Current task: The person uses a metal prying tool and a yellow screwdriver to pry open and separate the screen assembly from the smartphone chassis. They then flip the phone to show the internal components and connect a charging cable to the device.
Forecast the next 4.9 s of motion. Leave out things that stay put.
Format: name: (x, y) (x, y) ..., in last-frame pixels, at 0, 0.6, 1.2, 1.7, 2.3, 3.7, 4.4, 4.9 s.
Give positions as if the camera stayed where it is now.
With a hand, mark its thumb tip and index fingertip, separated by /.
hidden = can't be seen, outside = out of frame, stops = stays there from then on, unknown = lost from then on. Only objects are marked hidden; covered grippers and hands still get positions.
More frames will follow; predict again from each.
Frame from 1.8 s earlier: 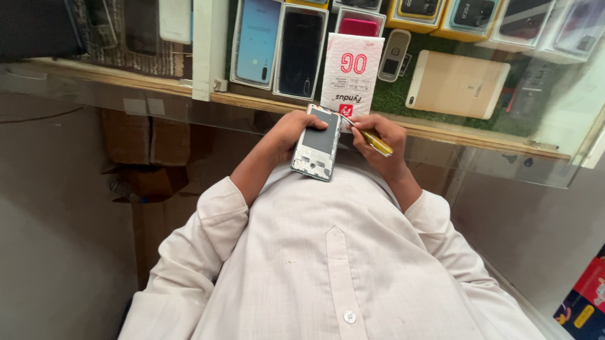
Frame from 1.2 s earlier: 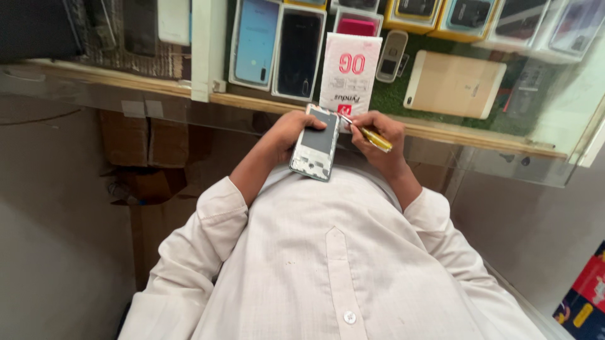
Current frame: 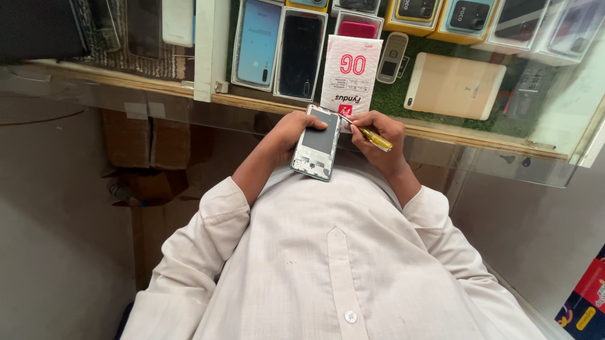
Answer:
opened smartphone chassis: (317, 143) (316, 143) (317, 141) (322, 134) (336, 130) (353, 189) (345, 175) (336, 169)
yellow-handled screwdriver: (368, 134) (365, 135) (366, 133) (398, 123) (378, 79) (452, 107) (416, 111) (403, 113)
left hand: (322, 124)/(328, 127) (322, 124)/(326, 128) (324, 122)/(330, 124) (325, 116)/(332, 117) (342, 110)/(337, 112) (361, 178)/(367, 163) (348, 140)/(363, 138) (345, 134)/(360, 139)
right hand: (352, 127)/(356, 124) (350, 126)/(354, 123) (348, 123)/(353, 120) (383, 102)/(372, 111) (361, 75)/(357, 86) (429, 92)/(426, 97) (388, 100)/(378, 99) (379, 108)/(368, 107)

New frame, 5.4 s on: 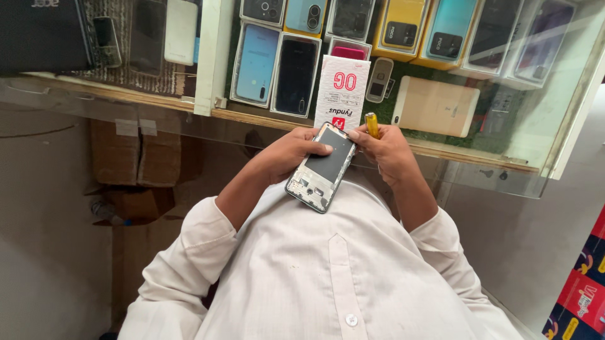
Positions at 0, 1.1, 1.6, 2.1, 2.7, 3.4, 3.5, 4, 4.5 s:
yellow-handled screwdriver: (373, 132) (379, 126) (384, 121) (390, 130) (363, 142) stops
left hand: (330, 149)/(341, 145) (324, 144)/(333, 139) (323, 139)/(334, 133) (327, 142)/(333, 143) stops
right hand: (353, 134)/(351, 135) (358, 125)/(357, 126) (363, 112)/(363, 117) (382, 118)/(374, 120) (351, 133)/(352, 132) stops

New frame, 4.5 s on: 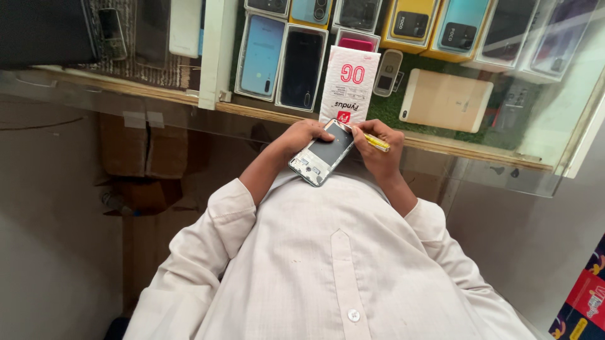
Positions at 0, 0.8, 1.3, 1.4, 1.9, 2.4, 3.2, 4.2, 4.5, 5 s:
yellow-handled screwdriver: (368, 138) (363, 136) (365, 137) (364, 134) (364, 135) (364, 136) (362, 134) stops

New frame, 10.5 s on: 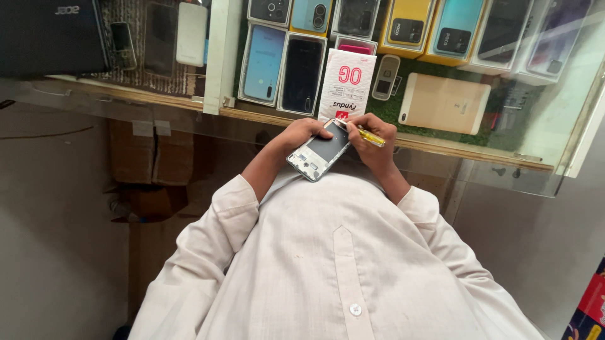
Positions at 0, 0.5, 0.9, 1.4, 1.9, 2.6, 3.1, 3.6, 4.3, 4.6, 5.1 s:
opened smartphone chassis: (320, 149) (319, 156) (323, 155) (323, 105) (319, 105) (323, 98) (321, 99) (323, 97) stops
yellow-handled screwdriver: (363, 133) (396, 113) (375, 125) (389, 121) (372, 133) (397, 138) (369, 156) (367, 154) (359, 156) stops
left hand: (333, 134)/(336, 136) (331, 143)/(345, 138) (341, 114)/(339, 138) (306, 98)/(329, 100) (327, 105)/(325, 99) (330, 98)/(326, 98) (329, 97)/(323, 93) (330, 95)/(325, 93) stops
right hand: (348, 121)/(346, 120) (374, 103)/(365, 103) (352, 132)/(351, 133) (367, 112)/(363, 115) (353, 130)/(351, 133) (400, 116)/(382, 130) (359, 147)/(361, 140) (358, 144)/(360, 138) (350, 146)/(353, 139) stops

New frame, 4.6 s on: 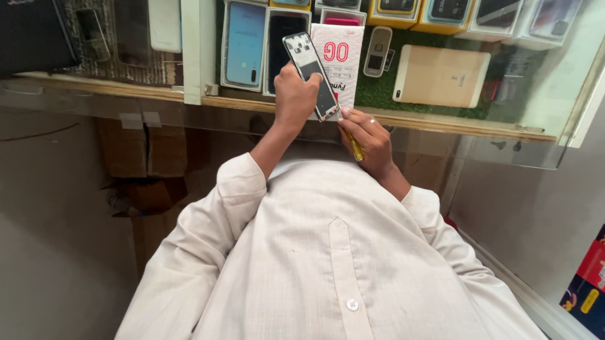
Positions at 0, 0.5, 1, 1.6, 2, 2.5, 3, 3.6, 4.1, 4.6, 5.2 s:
yellow-handled screwdriver: (351, 137) (351, 137) (350, 136) (349, 133) (349, 133) (346, 129) (350, 131) (348, 125) (360, 122) (385, 90) (388, 93)
right hand: (342, 130)/(343, 120) (343, 127)/(343, 120) (341, 125)/(341, 118) (340, 124)/(340, 116) (339, 123)/(340, 117) (338, 118)/(337, 109) (341, 120)/(342, 113) (340, 117)/(341, 107) (349, 116)/(351, 109) (372, 76)/(370, 81) (379, 76)/(376, 79)

